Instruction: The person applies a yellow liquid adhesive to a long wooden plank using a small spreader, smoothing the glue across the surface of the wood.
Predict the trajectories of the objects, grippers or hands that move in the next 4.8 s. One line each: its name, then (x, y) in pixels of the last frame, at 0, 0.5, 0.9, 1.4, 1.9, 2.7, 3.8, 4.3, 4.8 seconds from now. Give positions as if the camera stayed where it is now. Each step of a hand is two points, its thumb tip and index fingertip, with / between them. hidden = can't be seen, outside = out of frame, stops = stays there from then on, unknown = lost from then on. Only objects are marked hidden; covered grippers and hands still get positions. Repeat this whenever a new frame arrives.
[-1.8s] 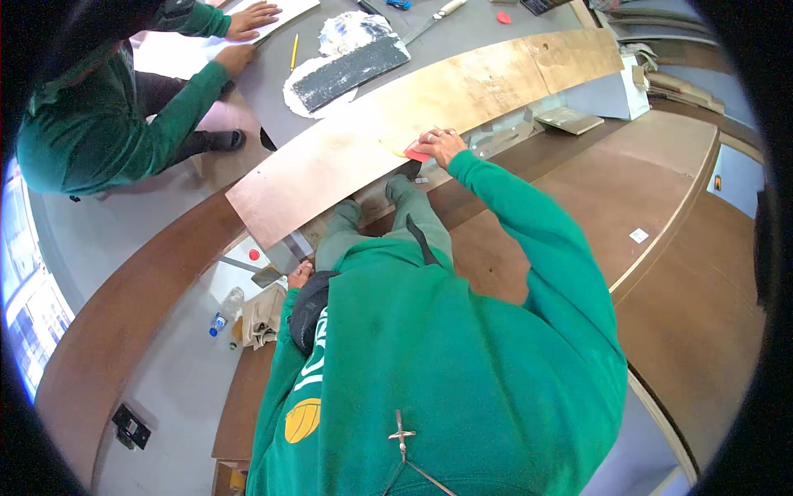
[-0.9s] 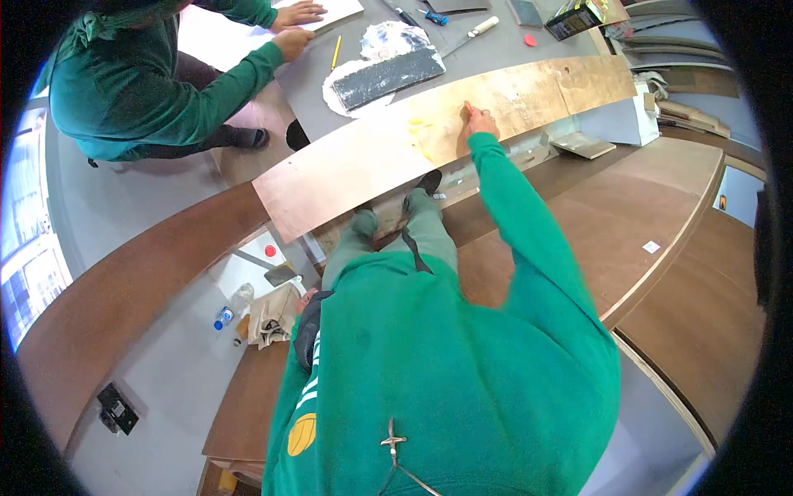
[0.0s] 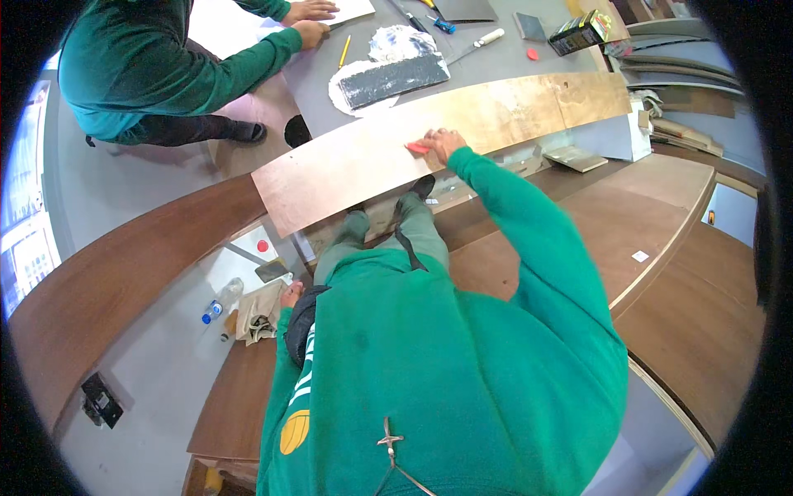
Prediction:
red plastic glue spreader: (418, 148) (406, 144) (403, 135) (415, 185) (396, 143) (390, 181) (366, 131) (353, 138) (299, 148)
left hand: (300, 282)/(299, 278) (296, 280)/(295, 277) (295, 284)/(293, 280) (298, 279)/(298, 275) (291, 281)/(293, 277) (294, 279)/(295, 274) (293, 275)/(297, 274) (288, 275)/(290, 272) (281, 274)/(283, 270)
right hand: (431, 149)/(417, 143) (425, 155)/(409, 140) (417, 143)/(403, 132) (432, 185)/(413, 177) (408, 157)/(402, 140) (406, 182)/(384, 176) (366, 143)/(370, 131) (360, 150)/(361, 134) (307, 156)/(306, 146)

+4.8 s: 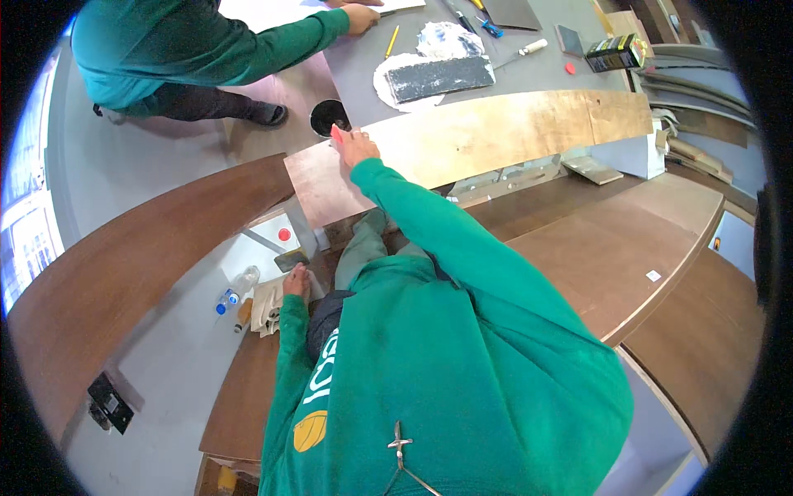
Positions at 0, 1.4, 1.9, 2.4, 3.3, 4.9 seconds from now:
red plastic glue spreader: (337, 136) (366, 170) (425, 210) (359, 200) (354, 184) (344, 146)
left hand: (302, 267)/(303, 262) (310, 262)/(310, 258) (317, 258)/(317, 254) (307, 259)/(308, 255) (312, 272)/(313, 268) (304, 267)/(306, 262)
right hand: (345, 146)/(345, 136) (382, 169)/(370, 163) (443, 214)/(423, 207) (376, 201)/(362, 185) (367, 182)/(358, 177) (344, 156)/(348, 143)

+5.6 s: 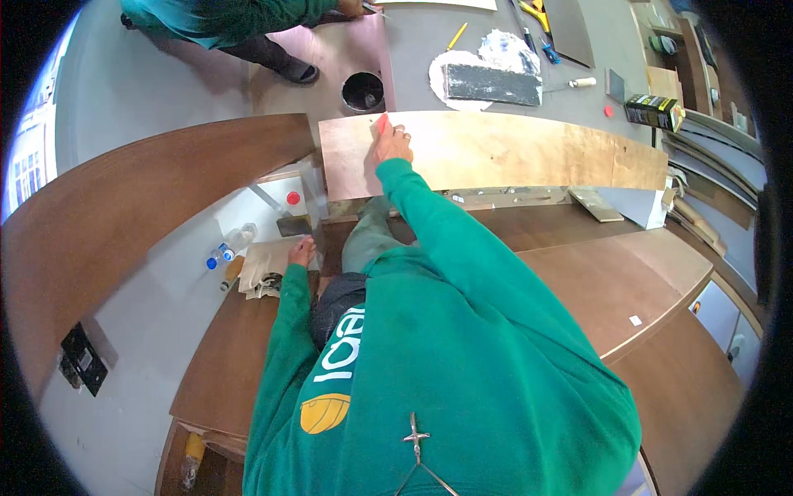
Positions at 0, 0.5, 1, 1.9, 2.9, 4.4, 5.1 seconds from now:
red plastic glue spreader: (383, 126) (329, 110) (290, 125) (335, 125) (337, 159) (312, 186) (324, 176)
left hand: (309, 237)/(310, 234) (308, 242)/(309, 238) (317, 239)/(320, 235) (312, 227)/(315, 224) (315, 241)/(316, 236) (321, 249)/(325, 246) (318, 248)/(320, 244)
right hand: (381, 140)/(388, 123) (335, 123)/(337, 107) (302, 137)/(295, 120) (342, 138)/(347, 120) (350, 168)/(343, 149) (335, 195)/(318, 174) (340, 187)/(326, 171)

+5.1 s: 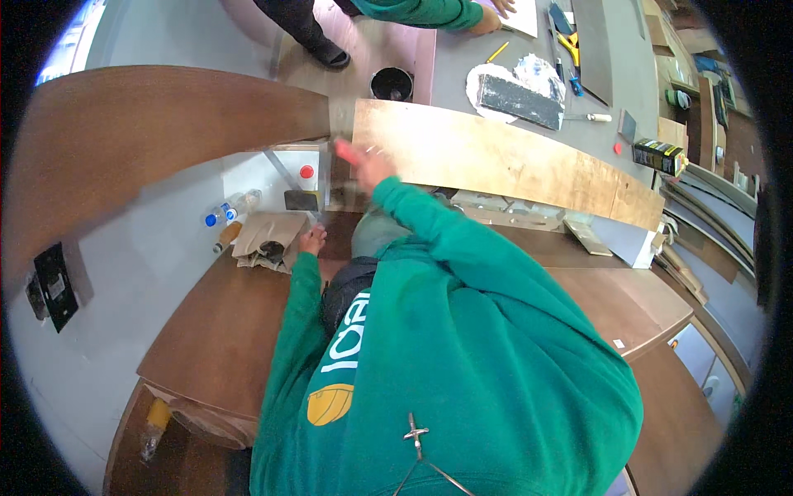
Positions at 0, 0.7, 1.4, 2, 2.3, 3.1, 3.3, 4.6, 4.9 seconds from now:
red plastic glue spreader: (348, 153) (392, 194) (410, 171) (543, 181) (454, 172) (435, 155) (524, 165) (614, 250) (619, 251)
black and yellow adhesive can: (659, 156) (659, 156) (659, 156) (659, 156) (659, 156) (659, 156) (659, 156) (667, 157) (676, 166)
left hand: (321, 227)/(323, 224) (324, 221)/(325, 217) (324, 217)/(326, 217) (322, 209)/(324, 205) (333, 207)/(334, 206) (317, 199)/(320, 194) (318, 183)/(319, 174) (655, 168)/(654, 139) (672, 168)/(671, 146)
right hand: (361, 167)/(351, 148) (410, 205)/(395, 185) (426, 188)/(418, 165) (537, 184)/(544, 178) (458, 190)/(463, 175) (447, 172)/(444, 151) (521, 173)/(524, 160) (616, 256)/(612, 251) (621, 258)/(616, 253)

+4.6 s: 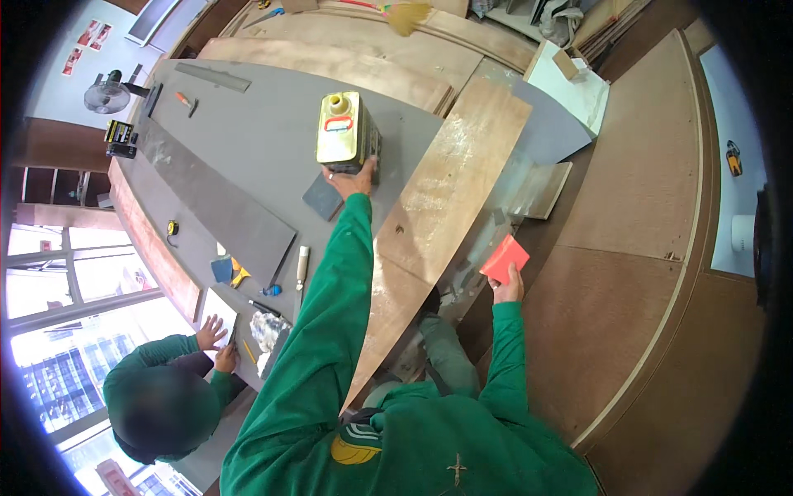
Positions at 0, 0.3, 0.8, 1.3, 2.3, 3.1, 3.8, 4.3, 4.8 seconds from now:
red plastic glue spreader: (504, 258) (516, 241) (506, 230) (490, 193) (389, 313) (362, 302) (369, 298) (373, 301) (383, 305)
black and yellow adhesive can: (347, 134) (342, 136) (309, 359) (282, 490) (275, 490) (270, 492) stops
left hand: (373, 158)/(325, 161) (348, 148)/(312, 150) (321, 373)/(276, 357) (286, 493)/(251, 484) (276, 487)/(255, 471) (271, 491)/(248, 473) stops
right hand: (512, 263)/(508, 257) (526, 246)/(520, 242) (512, 228)/(506, 226) (495, 189)/(493, 188) (391, 317)/(397, 306) (364, 302)/(366, 292) (371, 298)/(372, 289) (375, 303)/(377, 292) (385, 305)/(386, 295)

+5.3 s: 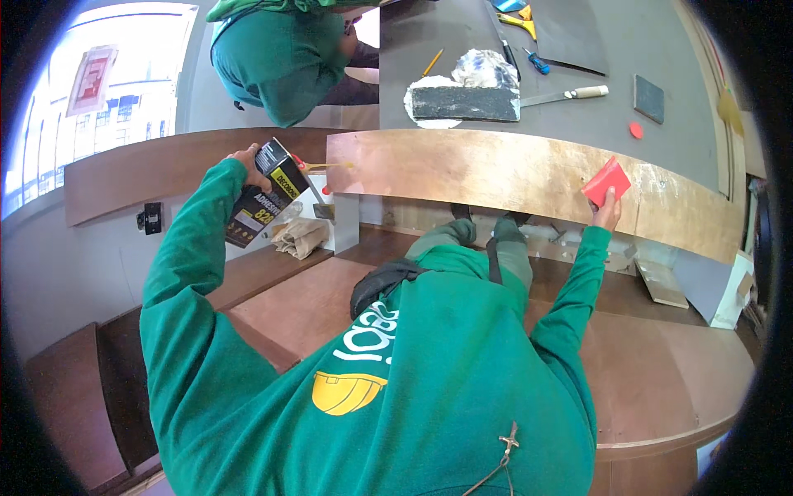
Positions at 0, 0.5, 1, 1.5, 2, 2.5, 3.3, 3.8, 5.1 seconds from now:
red plastic glue spreader: (606, 182) (475, 145) (361, 152) (330, 157) (366, 171) (385, 170) (560, 190) (619, 216) (377, 156)
black and yellow adhesive can: (265, 192) (264, 190) (255, 192) (255, 193) (264, 192) (297, 181) (567, 96) (660, 107) (487, 113)
left hand: (263, 190)/(255, 149) (267, 192)/(262, 149) (267, 193)/(266, 154) (266, 196)/(261, 157) (262, 194)/(255, 161) (282, 202)/(284, 159) (524, 116)/(515, 58) (625, 123)/(611, 75) (380, 222)/(380, 220)
right hand: (614, 186)/(610, 180) (476, 152)/(477, 147) (363, 160)/(364, 149) (338, 166)/(329, 155) (379, 177)/(369, 163) (394, 180)/(391, 169) (554, 197)/(567, 189) (616, 223)/(619, 216) (382, 163)/(379, 151)

